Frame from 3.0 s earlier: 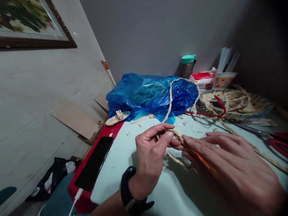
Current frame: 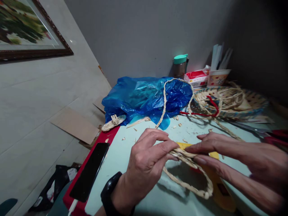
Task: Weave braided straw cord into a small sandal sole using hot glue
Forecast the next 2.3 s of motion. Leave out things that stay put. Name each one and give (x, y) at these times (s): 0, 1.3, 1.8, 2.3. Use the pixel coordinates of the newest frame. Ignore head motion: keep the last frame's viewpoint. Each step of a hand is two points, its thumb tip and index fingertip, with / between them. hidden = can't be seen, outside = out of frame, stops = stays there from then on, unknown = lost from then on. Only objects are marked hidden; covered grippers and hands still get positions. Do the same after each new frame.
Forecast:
left hand: (178, 150)/(185, 149) (179, 153)/(183, 149) (171, 149)/(178, 145) (175, 159)/(191, 158)

